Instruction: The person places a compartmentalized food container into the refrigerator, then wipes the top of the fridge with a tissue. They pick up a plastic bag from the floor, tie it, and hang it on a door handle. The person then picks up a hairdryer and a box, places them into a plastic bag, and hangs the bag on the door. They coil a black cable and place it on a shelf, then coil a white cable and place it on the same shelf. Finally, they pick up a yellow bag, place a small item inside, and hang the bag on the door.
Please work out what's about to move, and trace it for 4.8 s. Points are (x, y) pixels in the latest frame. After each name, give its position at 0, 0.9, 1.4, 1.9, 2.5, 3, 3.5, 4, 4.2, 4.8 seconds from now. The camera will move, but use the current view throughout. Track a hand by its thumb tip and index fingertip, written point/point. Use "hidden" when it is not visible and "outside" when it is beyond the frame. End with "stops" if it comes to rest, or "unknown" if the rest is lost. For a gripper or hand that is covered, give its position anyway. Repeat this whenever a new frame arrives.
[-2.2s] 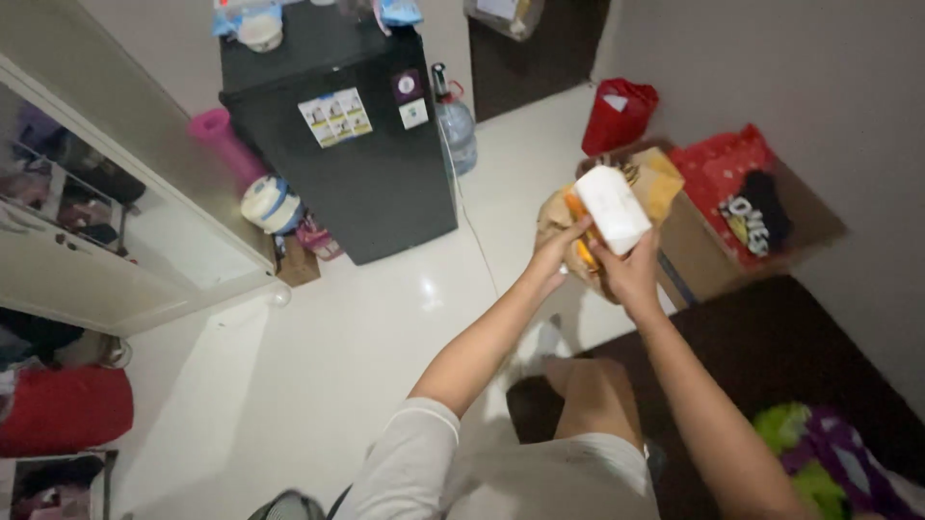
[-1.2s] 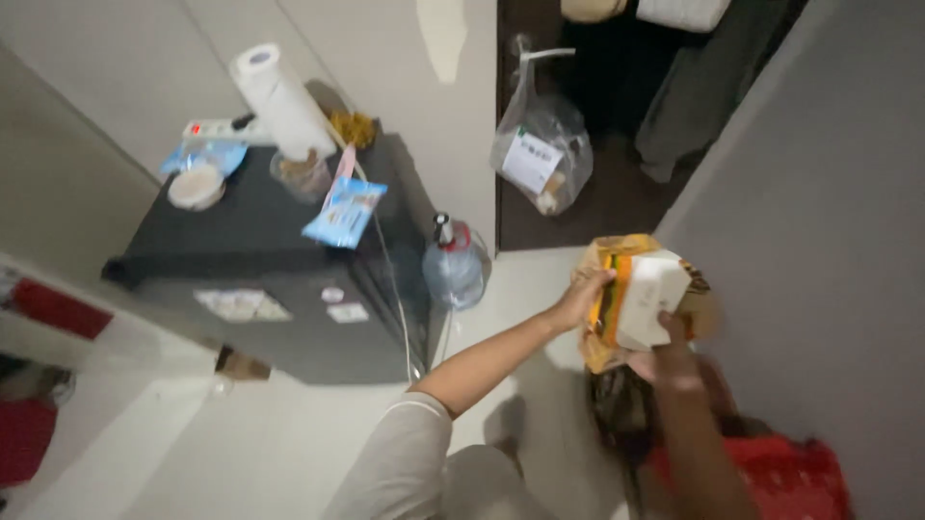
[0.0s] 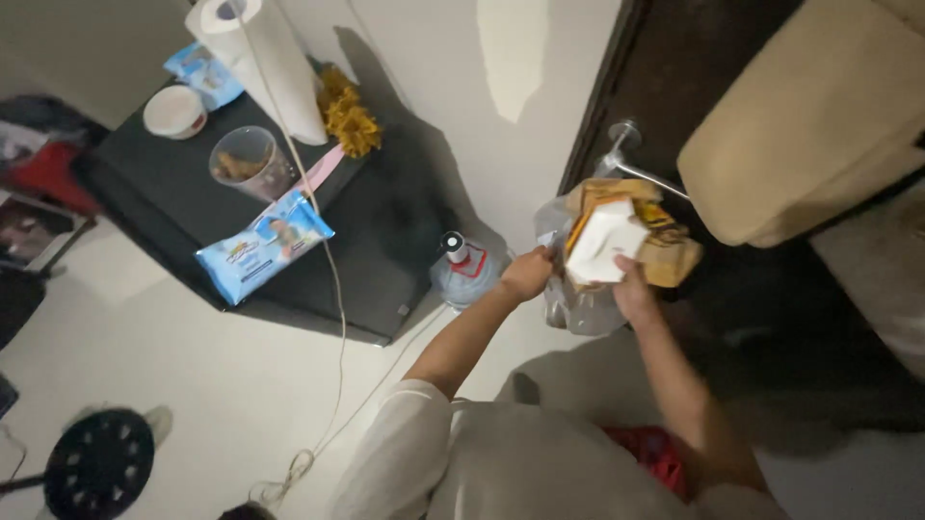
bundle of paper food packaging: (619, 238) (567, 250) (593, 274) hidden hidden hidden hidden hidden hidden hidden
clear plastic bag: (578, 282) (585, 264) (586, 262) hidden hidden hidden hidden hidden hidden hidden
left hand: (540, 275)/(556, 274) (527, 270)/(534, 262) (500, 289)/(517, 255) (185, 474)/(186, 476) outside outside outside outside outside outside
right hand: (620, 259)/(616, 238) (556, 277)/(560, 233) (588, 258)/(583, 244) (169, 427)/(185, 411) outside outside outside outside outside outside

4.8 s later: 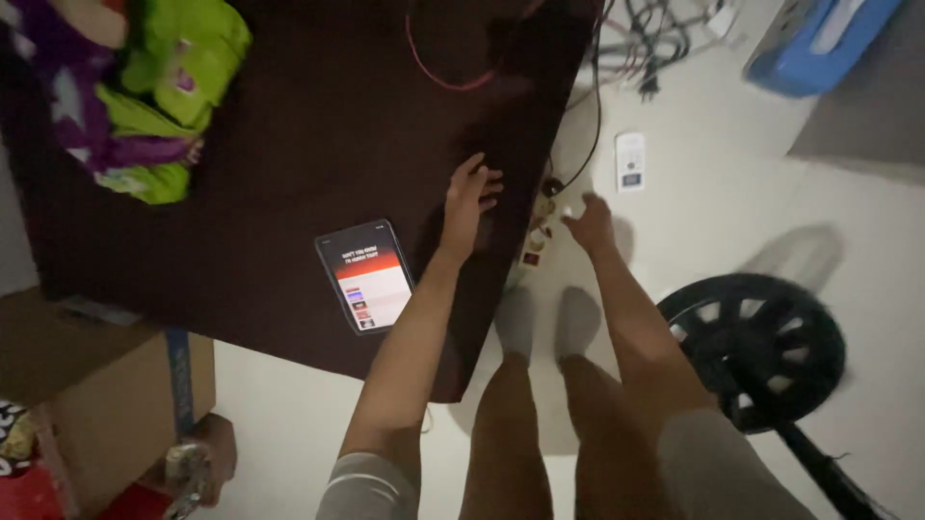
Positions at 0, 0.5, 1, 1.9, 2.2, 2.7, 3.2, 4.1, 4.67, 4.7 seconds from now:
black charger cable: (581, 163) (578, 165) (618, 221) hidden hidden hidden hidden hidden hidden hidden
left hand: (481, 171)/(483, 157) (462, 189)/(471, 182) (526, 214)/(540, 218) unknown
right hand: (562, 214)/(585, 189) (547, 186)/(555, 178) (592, 252)/(626, 249) unknown

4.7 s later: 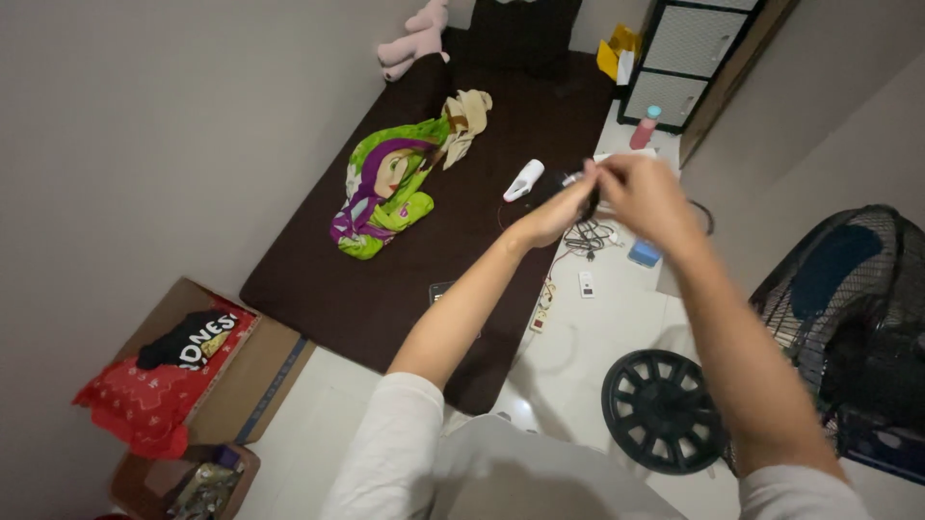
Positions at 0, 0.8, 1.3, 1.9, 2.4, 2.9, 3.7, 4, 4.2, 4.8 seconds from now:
black charger cable: (590, 199) (574, 204) (580, 213) (617, 212) (633, 233) (720, 287) outside outside outside outside
left hand: (593, 159)/(624, 165) (572, 164)/(602, 202) (571, 168)/(574, 189) (598, 171)/(586, 195) (626, 194)/(613, 216) (724, 252)/(703, 277) outside outside outside outside
right hand: (596, 173)/(597, 166) (589, 184)/(601, 180) (585, 251)/(590, 250) (631, 259)/(628, 244) (630, 254)/(628, 242) (737, 316)/(739, 306) outside outside outside outside

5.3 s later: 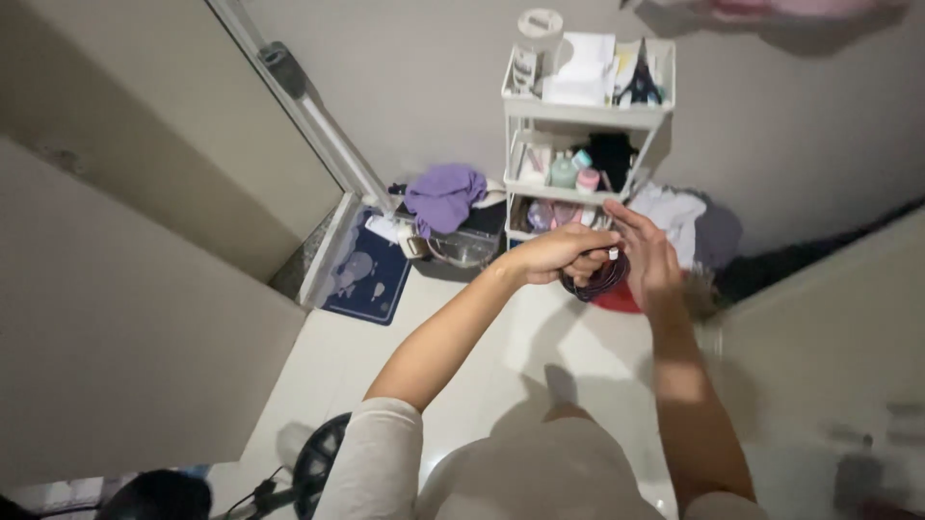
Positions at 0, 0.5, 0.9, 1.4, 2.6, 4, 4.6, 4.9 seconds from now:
black charger cable: (597, 272) (620, 141) (625, 145) (617, 109) hidden hidden hidden hidden
left hand: (612, 232)/(579, 255) (620, 101)/(625, 121) (617, 118)/(621, 134) (582, 106)/(578, 113) outside outside outside outside
right hand: (659, 240)/(616, 212) (628, 137)/(620, 113) (638, 123)/(630, 127) (620, 94)/(622, 97) (253, 463)/(206, 422) outside outside outside

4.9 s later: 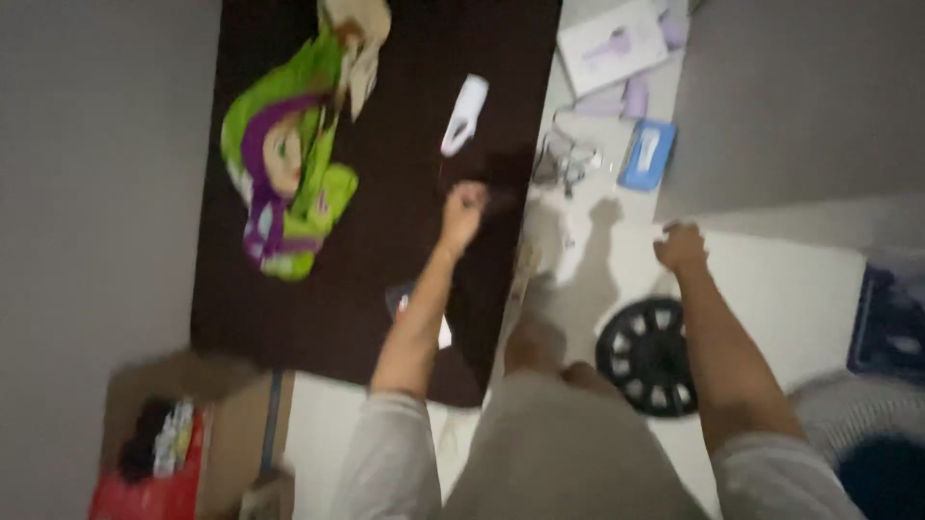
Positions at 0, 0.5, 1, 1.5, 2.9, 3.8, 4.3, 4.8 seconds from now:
white charger cable: (594, 160) (594, 160) (593, 160) (596, 121) (489, 390) outside outside outside
left hand: (480, 197)/(482, 194) (525, 160)/(527, 154) (519, 188)/(523, 184) (564, 133)/(571, 134) (448, 392)/(531, 350) outside outside outside
right hand: (655, 245)/(666, 230) (598, 191)/(606, 182) (596, 164)/(603, 157) (649, 120)/(644, 109) (564, 407)/(552, 411) outside outside outside

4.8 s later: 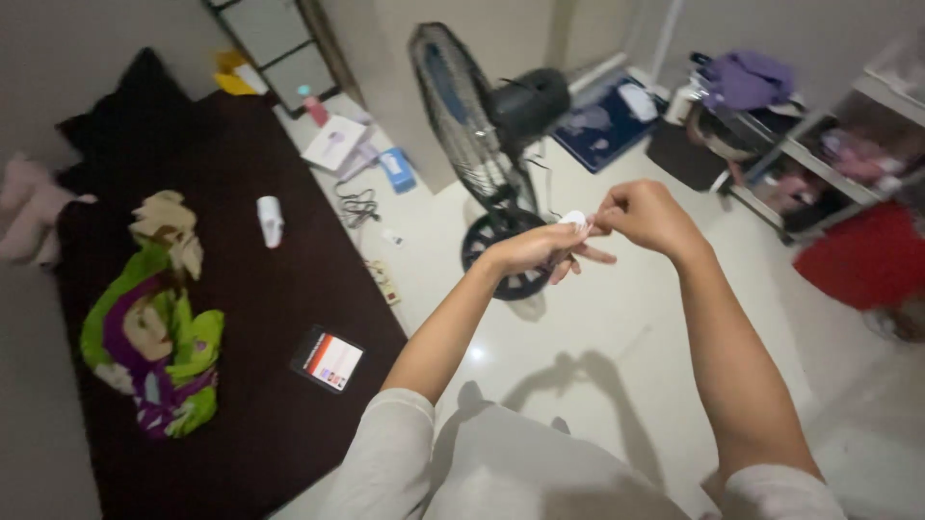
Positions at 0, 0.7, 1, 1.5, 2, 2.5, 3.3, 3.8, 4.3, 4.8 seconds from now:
white charger cable: (575, 225) (724, 269) (762, 277) (763, 302) (786, 305) (800, 237) (893, 105) outside outside outside
left hand: (586, 223)/(608, 229) (728, 217)/(720, 239) (763, 238)/(745, 260) (783, 250)/(766, 272) (793, 266)/(777, 287) (808, 208)/(788, 228) (910, 66)/(882, 77) outside outside outside
right hand: (600, 219)/(609, 221) (761, 325)/(757, 319) (808, 315)/(817, 299) (766, 324)/(760, 314) (812, 318)/(804, 301) (899, 265)/(893, 259) (907, 119)/(910, 118) outside outside outside

